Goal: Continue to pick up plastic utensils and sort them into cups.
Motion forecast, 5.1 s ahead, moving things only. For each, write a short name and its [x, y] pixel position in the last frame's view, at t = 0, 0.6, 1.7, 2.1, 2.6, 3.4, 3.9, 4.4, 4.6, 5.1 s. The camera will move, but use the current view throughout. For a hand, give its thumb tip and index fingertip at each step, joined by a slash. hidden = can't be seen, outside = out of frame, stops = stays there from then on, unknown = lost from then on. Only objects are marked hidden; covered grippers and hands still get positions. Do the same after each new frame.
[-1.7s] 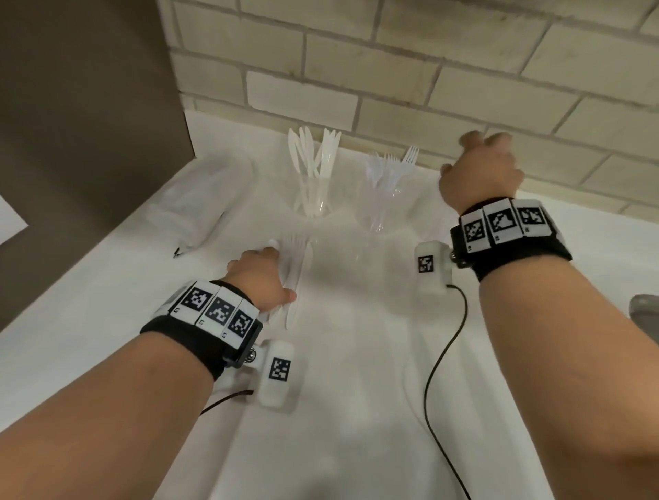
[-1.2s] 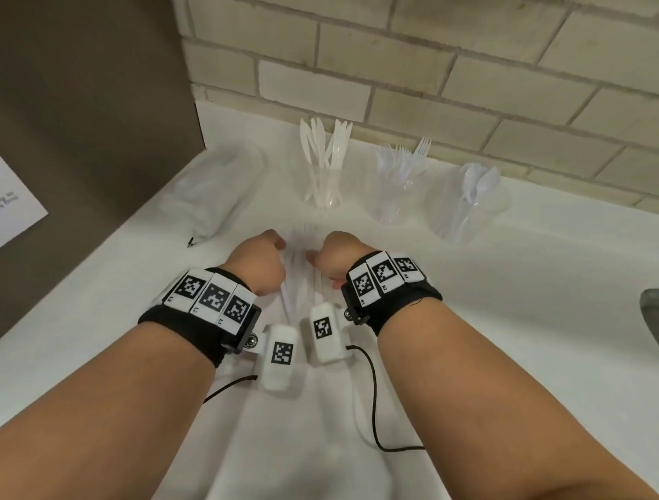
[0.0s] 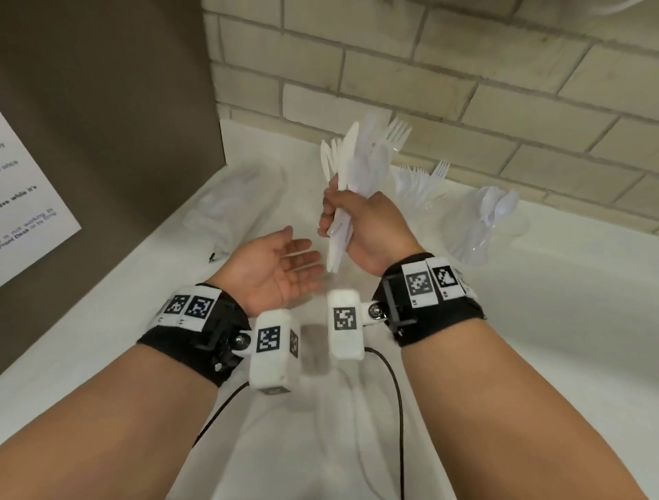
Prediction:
small bunch of mixed plastic utensils: [352, 191] [327, 191] [319, 198] [270, 192] [311, 233] [283, 222] [307, 222] [334, 235] [337, 238] [351, 211]
few white plastic knives: hidden hidden hidden hidden [336, 199] [369, 136] hidden hidden hidden hidden
left hand: [296, 231]/[315, 245] [301, 222]/[338, 226] [357, 229]/[354, 235] [302, 191]/[307, 209] [345, 217]/[330, 246] [297, 203]/[306, 225] [312, 215]/[326, 229] [340, 235]/[350, 238] [348, 241]/[361, 243] [356, 222]/[367, 236]
right hand: [325, 200]/[329, 194] [294, 213]/[296, 198] [295, 286]/[308, 271] [296, 254]/[311, 250] [330, 190]/[341, 193] [370, 117]/[370, 116] [335, 155]/[340, 162] [349, 199]/[348, 187] [349, 201]/[358, 190] [378, 204]/[390, 198]

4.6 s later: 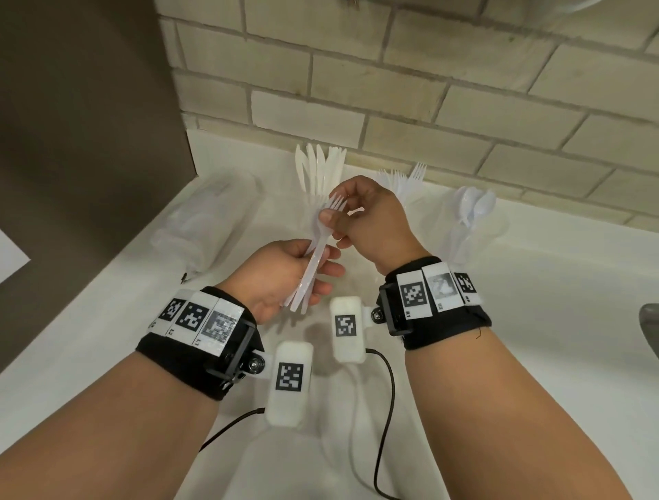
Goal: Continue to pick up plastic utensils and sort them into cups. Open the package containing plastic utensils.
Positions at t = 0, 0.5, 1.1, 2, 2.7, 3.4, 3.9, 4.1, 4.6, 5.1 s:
translucent zip bag of utensils: [207, 222] [207, 222] [207, 222] [207, 222] [207, 222] [218, 212] [255, 246] [282, 286] [289, 323] [295, 324]
small bunch of mixed plastic utensils: [314, 253] [327, 224] [317, 227] [412, 246] hidden hidden hidden hidden hidden hidden
few white plastic forks: hidden [342, 250] [413, 183] hidden hidden hidden hidden hidden hidden hidden
left hand: [326, 256]/[339, 257] [333, 235]/[345, 249] [315, 230]/[329, 252] [400, 268]/[410, 294] [321, 244]/[304, 220] [212, 245]/[175, 207] [221, 293]/[205, 262] [243, 302]/[261, 269] [256, 329]/[241, 290] [289, 312]/[285, 293]
right hand: [325, 214]/[333, 201] [355, 214]/[366, 208] [433, 159]/[421, 143] [424, 230]/[413, 221] [494, 214]/[490, 193] [290, 245]/[278, 230] [274, 232]/[314, 209] [296, 256]/[310, 210] [343, 349]/[347, 331] [296, 272]/[309, 236]

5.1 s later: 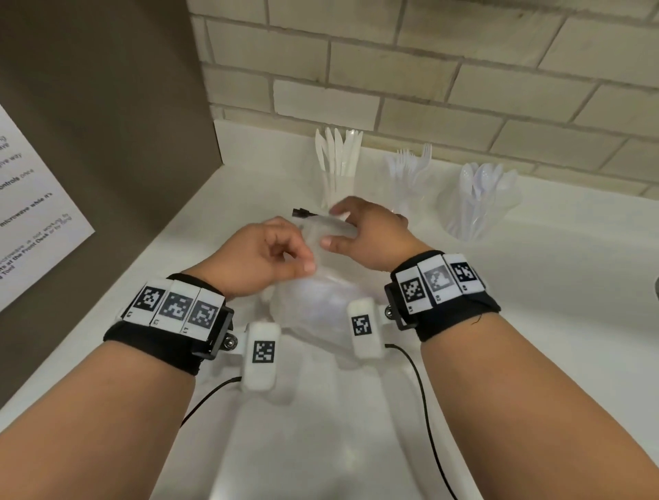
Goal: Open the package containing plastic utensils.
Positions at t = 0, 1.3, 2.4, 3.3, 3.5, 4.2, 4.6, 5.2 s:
translucent zip bag of utensils: [321, 287] [353, 292] [353, 285] [339, 283] [343, 292] [338, 306] [321, 316] [316, 315]
left hand: [318, 271]/[314, 254] [290, 79]/[311, 164] [366, 213]/[351, 224] [322, 240]/[316, 220] [331, 268]/[342, 218] [291, 288]/[309, 286] [301, 342]/[301, 295] [283, 332]/[288, 285]
right hand: [322, 239]/[332, 208] [473, 184]/[464, 183] [405, 204]/[410, 160] [357, 274]/[358, 247] [354, 292]/[342, 258] [352, 314]/[342, 280] [325, 315]/[335, 292] [325, 315]/[335, 298]

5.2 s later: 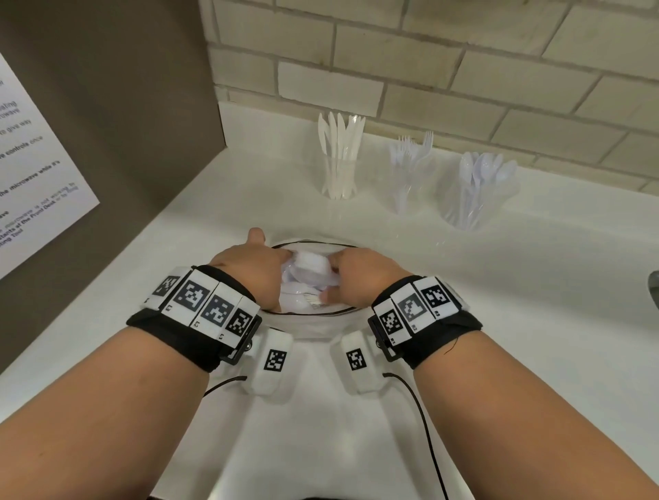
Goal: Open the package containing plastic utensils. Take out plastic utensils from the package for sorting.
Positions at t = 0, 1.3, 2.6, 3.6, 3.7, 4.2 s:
translucent zip bag of utensils: [311, 289] [310, 284] [296, 249] stops
large bunch of mixed plastic utensils: [311, 270] [332, 239] [342, 144] [313, 168] [314, 164] [276, 162]
left hand: [279, 308]/[286, 264] [273, 293]/[298, 254] [308, 173]/[346, 174] [348, 170]/[348, 179] [366, 189]/[360, 189] [319, 153]/[309, 180]
right hand: [320, 292]/[331, 277] [322, 265]/[324, 276] [303, 172]/[307, 147] [299, 240]/[308, 229] [298, 253]/[311, 238] [293, 239]/[310, 237]

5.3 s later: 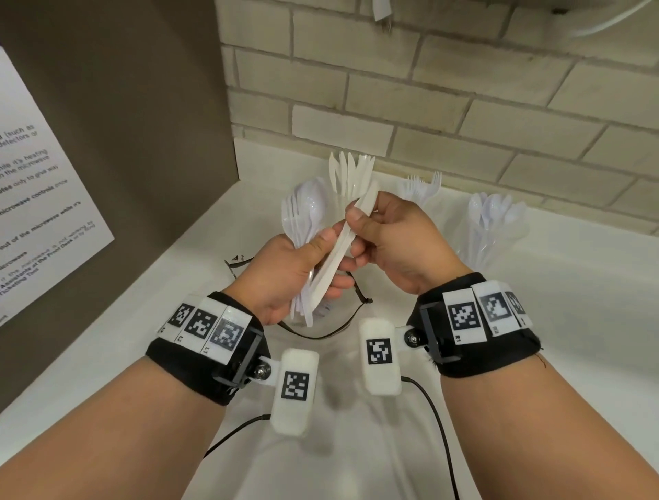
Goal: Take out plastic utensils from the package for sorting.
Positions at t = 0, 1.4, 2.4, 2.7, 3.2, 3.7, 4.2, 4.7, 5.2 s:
large bunch of mixed plastic utensils: [305, 242] [315, 223] [360, 225] [348, 243] [354, 248] [341, 242] [348, 228] [356, 233] [403, 251]
bunch of white plastic forks: hidden hidden [394, 221] [409, 225] [421, 242] [447, 202] [450, 166] hidden hidden
left hand: [334, 227]/[350, 248] [341, 211]/[343, 223] [374, 242]/[353, 232] [364, 233]/[379, 230] [370, 248]/[377, 245] [354, 225]/[367, 231] [359, 216]/[371, 222] [367, 222]/[378, 230] [420, 259]/[419, 269]
right hand: [350, 212]/[346, 213] [340, 153]/[350, 175] [359, 219]/[368, 221] [389, 214]/[384, 215] [405, 195]/[405, 203] [448, 178]/[440, 179] [432, 157]/[441, 150] [435, 161]/[431, 153] [396, 221]/[401, 214]

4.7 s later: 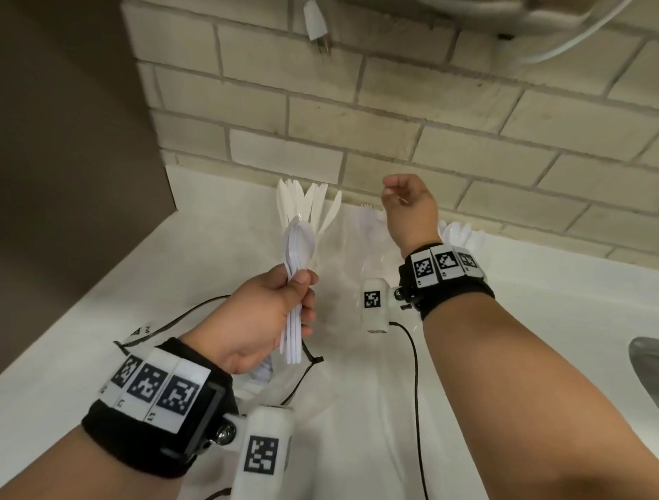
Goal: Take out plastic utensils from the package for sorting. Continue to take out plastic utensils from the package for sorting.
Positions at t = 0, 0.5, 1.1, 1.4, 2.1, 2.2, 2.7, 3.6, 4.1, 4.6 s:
translucent zip bag of utensils: [242, 361] [242, 361] [242, 361] [251, 358] [287, 359] [288, 359] [258, 378] [258, 385] [256, 378] [248, 379]
large bunch of mixed plastic utensils: [295, 287] [349, 311] [471, 262] [471, 237] hidden hidden hidden hidden hidden hidden
handful of white plastic utensils: hidden hidden hidden hidden [269, 374] [269, 374] [269, 374] [243, 387] [237, 392] [230, 403]
left hand: [308, 272]/[321, 282] [368, 322]/[370, 330] [322, 402]/[308, 326] [299, 385]/[338, 327] [249, 342]/[254, 341] [256, 344]/[261, 346] [254, 422]/[251, 355] [255, 421]/[254, 322] [235, 395]/[240, 309] [205, 366]/[236, 313]
right hand: [388, 192]/[383, 183] [337, 278]/[345, 265] [483, 225]/[499, 226] [495, 201]/[507, 193] [402, 231]/[402, 219] [340, 271]/[325, 265] [266, 396]/[298, 357] [244, 380]/[278, 364] [253, 406]/[279, 378] [243, 403]/[262, 387]

